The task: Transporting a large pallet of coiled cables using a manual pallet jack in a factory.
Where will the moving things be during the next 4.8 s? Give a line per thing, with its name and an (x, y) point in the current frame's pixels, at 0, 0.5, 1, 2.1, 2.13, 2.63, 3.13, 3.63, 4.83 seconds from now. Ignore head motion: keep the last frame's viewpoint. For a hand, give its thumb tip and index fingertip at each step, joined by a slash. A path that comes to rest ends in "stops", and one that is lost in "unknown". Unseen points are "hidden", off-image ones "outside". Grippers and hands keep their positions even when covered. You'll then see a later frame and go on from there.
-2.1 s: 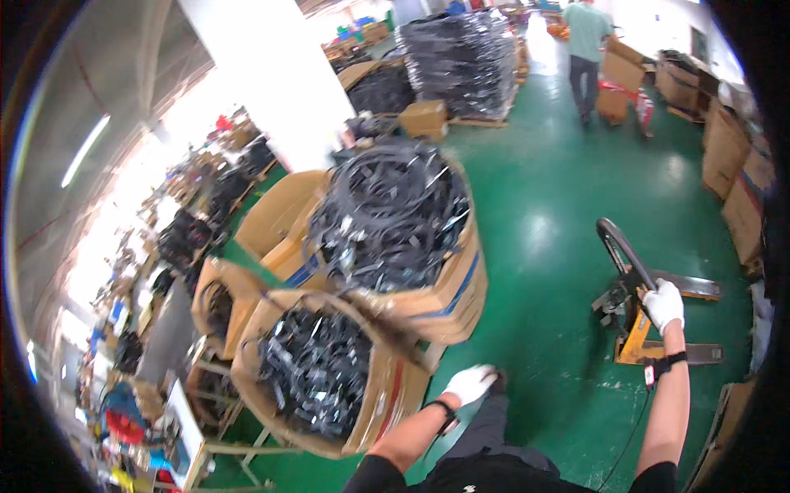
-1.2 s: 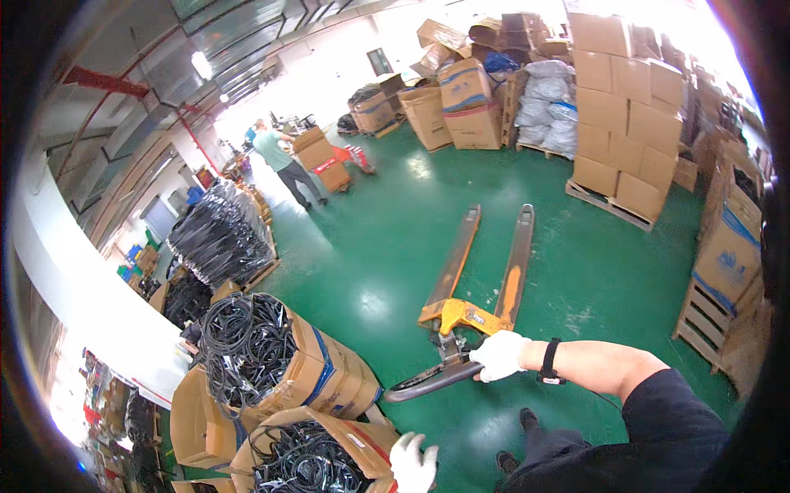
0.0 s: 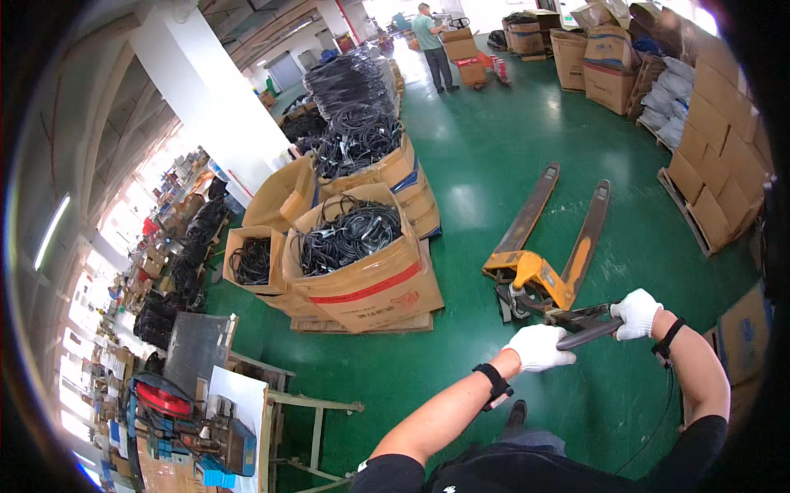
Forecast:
yellow manual pallet jack: (533, 269) (510, 322) (523, 373) (549, 464) (546, 463) outside outside (521, 484) (595, 401)
left hand: (572, 359)/(556, 347) (559, 447)/(548, 434) outside outside outside outside outside (499, 452)/(510, 451) (565, 398)/(574, 389)
right hand: (615, 336)/(619, 323) (616, 423)/(623, 410) (594, 485)/(602, 471) outside outside outside outside outside (590, 490)/(602, 475)

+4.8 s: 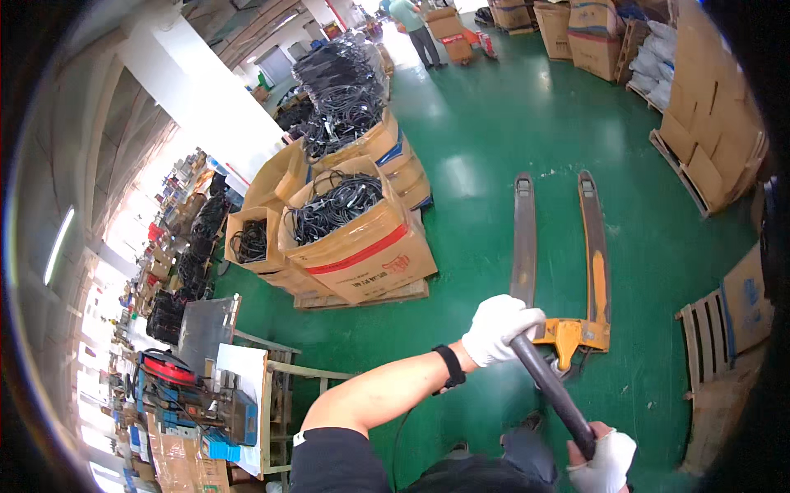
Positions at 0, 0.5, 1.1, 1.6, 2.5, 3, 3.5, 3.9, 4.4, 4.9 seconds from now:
yellow manual pallet jack: (565, 335) (620, 297) (684, 298) (697, 268) (697, 199) (683, 167) (653, 112) (643, 100) (624, 80) (592, 62)
left hand: (533, 332)/(540, 321) (576, 292)/(582, 283) (611, 250)/(625, 237) (636, 231)/(644, 213) (643, 180)/(642, 168) (641, 151)/(638, 139) (630, 143)/(632, 140) (625, 125)/(625, 119) (607, 103)/(607, 95) (586, 79)/(584, 76)
right hand: (572, 441)/(585, 424) (619, 404)/(639, 390) (708, 299)/(708, 313) (728, 255)/(728, 264) (711, 173)/(714, 179) (696, 147)/(696, 150) (699, 127)/(698, 127) (684, 119)/(685, 125) (666, 95)/(667, 99) (632, 66)/(634, 72)

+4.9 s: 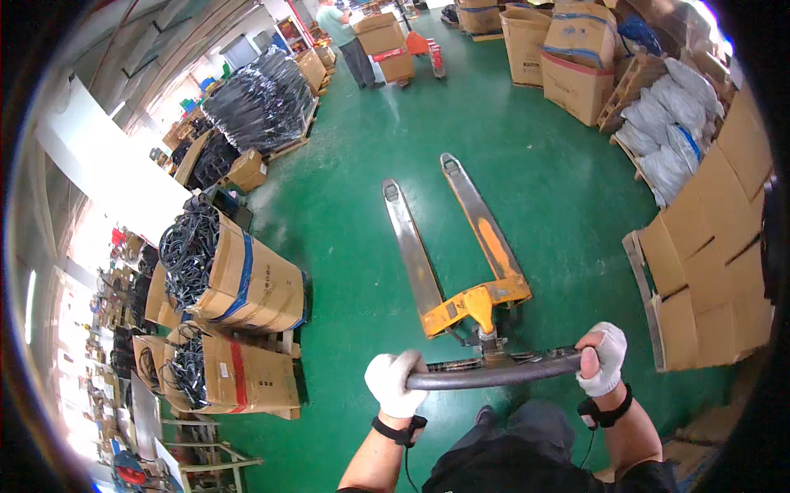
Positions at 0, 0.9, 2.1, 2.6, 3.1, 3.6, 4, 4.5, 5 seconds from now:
yellow manual pallet jack: (478, 304) (463, 145) (417, 80) (413, 57) (408, 47) (418, 37) (418, 28) (412, 25) (411, 28)
left hand: (424, 366)/(419, 363) (388, 186)/(387, 179) (378, 91)/(373, 86) (363, 81)/(363, 78) (363, 63)/(362, 60) (372, 50)/(372, 49) (391, 44)/(390, 43) (390, 40)/(389, 37) (377, 39)/(376, 39)
right hand: (582, 349)/(582, 350) (492, 134)/(496, 139) (449, 72)/(453, 80) (429, 54)/(430, 56) (415, 44)/(417, 45) (421, 32)/(422, 33) (435, 23)/(438, 26) (431, 19)/(434, 21) (422, 19)/(424, 23)

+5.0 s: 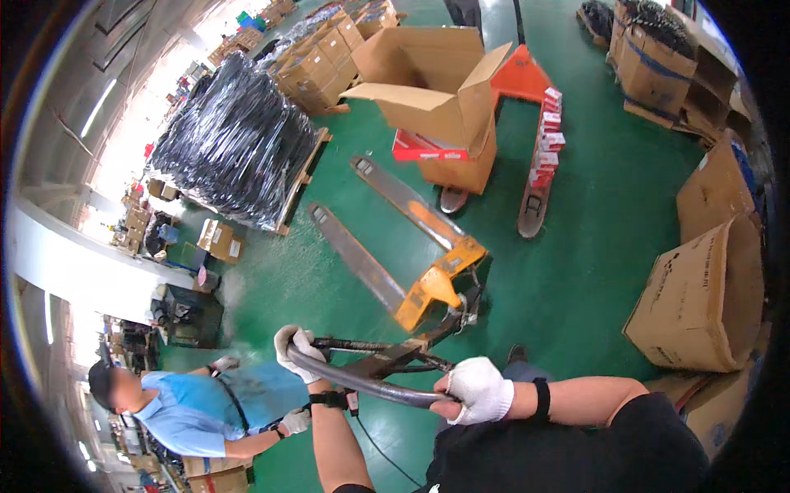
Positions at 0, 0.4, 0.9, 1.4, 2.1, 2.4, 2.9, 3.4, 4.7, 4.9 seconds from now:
yellow manual pallet jack: (436, 283) (431, 281) (408, 294) (404, 274) (401, 207) (413, 172) (412, 120) (387, 111) (313, 93) (300, 92)
left hand: (297, 329)/(295, 328) (308, 324)/(305, 323) (345, 320)/(340, 316) (342, 307)/(337, 305) (319, 241)/(316, 241) (314, 205)/(313, 204) (350, 157)/(347, 157) (411, 117)/(408, 114) (333, 90)/(328, 87) (312, 96)/(308, 95)
right hand: (430, 406)/(438, 396) (453, 381)/(454, 369) (516, 301)/(514, 310) (521, 290)/(516, 299) (474, 252)/(475, 255) (437, 235)/(448, 231) (480, 120)/(483, 130) (475, 54)/(479, 63) (347, 41)/(349, 50) (329, 46)/(333, 56)

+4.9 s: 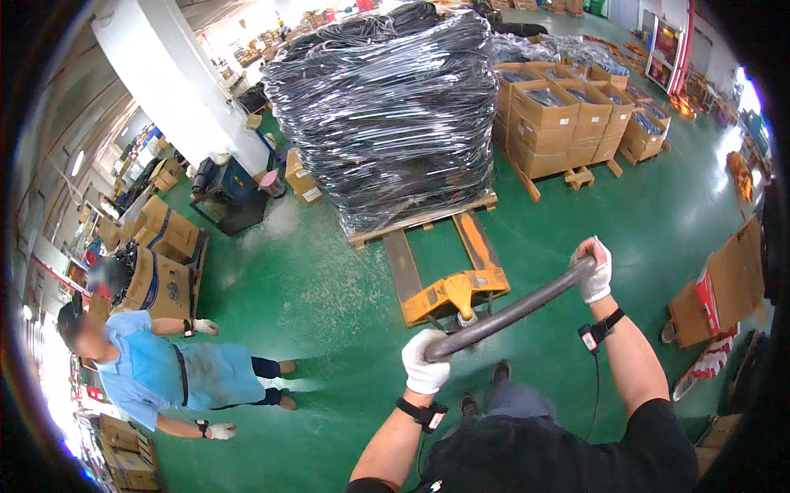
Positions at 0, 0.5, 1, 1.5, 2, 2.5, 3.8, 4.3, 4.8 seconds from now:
yellow manual pallet jack: (457, 291) (451, 216) (441, 192) (414, 183) (407, 196) (408, 195) (463, 216) (467, 210) (471, 214)
left hand: (445, 346)/(443, 338) (385, 255)/(376, 252) (397, 219)/(389, 213) (478, 258)/(459, 262) (505, 291)/(486, 295) (473, 336)/(459, 331) (441, 371)/(429, 363) (432, 340)/(417, 333) (430, 352)/(417, 345)
right hand: (596, 239)/(582, 256) (532, 181)/(522, 200) (500, 131)/(497, 149) (516, 239)/(517, 214) (550, 263)/(509, 249) (532, 305)/(504, 281) (466, 359)/(471, 335) (463, 309)/(480, 309) (516, 338)/(518, 324)

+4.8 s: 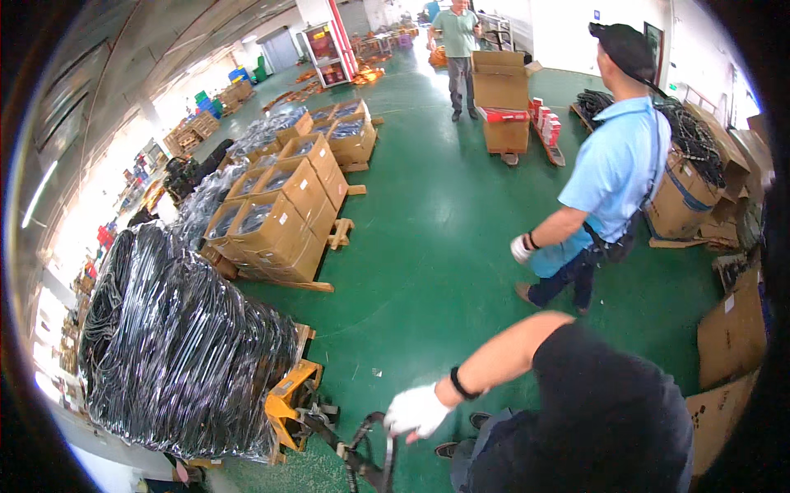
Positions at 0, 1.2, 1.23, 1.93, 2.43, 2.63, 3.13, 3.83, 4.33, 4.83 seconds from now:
yellow manual pallet jack: (291, 409) (297, 406) (299, 407) (311, 407) (303, 410) (311, 410) (303, 412) (301, 415) (308, 410) (292, 423)
left hand: outside outside outside (345, 487)/(331, 489) (429, 489)/(416, 492) (400, 491)/outside (430, 487)/outside (407, 492)/outside (342, 482)/(334, 486) (425, 481)/(425, 487)
right hand: (414, 440)/(404, 430) (282, 478)/(292, 466) (284, 482)/(294, 471) (322, 449)/(334, 439) (416, 459)/(425, 450) (383, 456)/(388, 446) (415, 453)/(421, 446) (388, 456)/(394, 449) (331, 446)/(339, 435) (430, 443)/(442, 435)

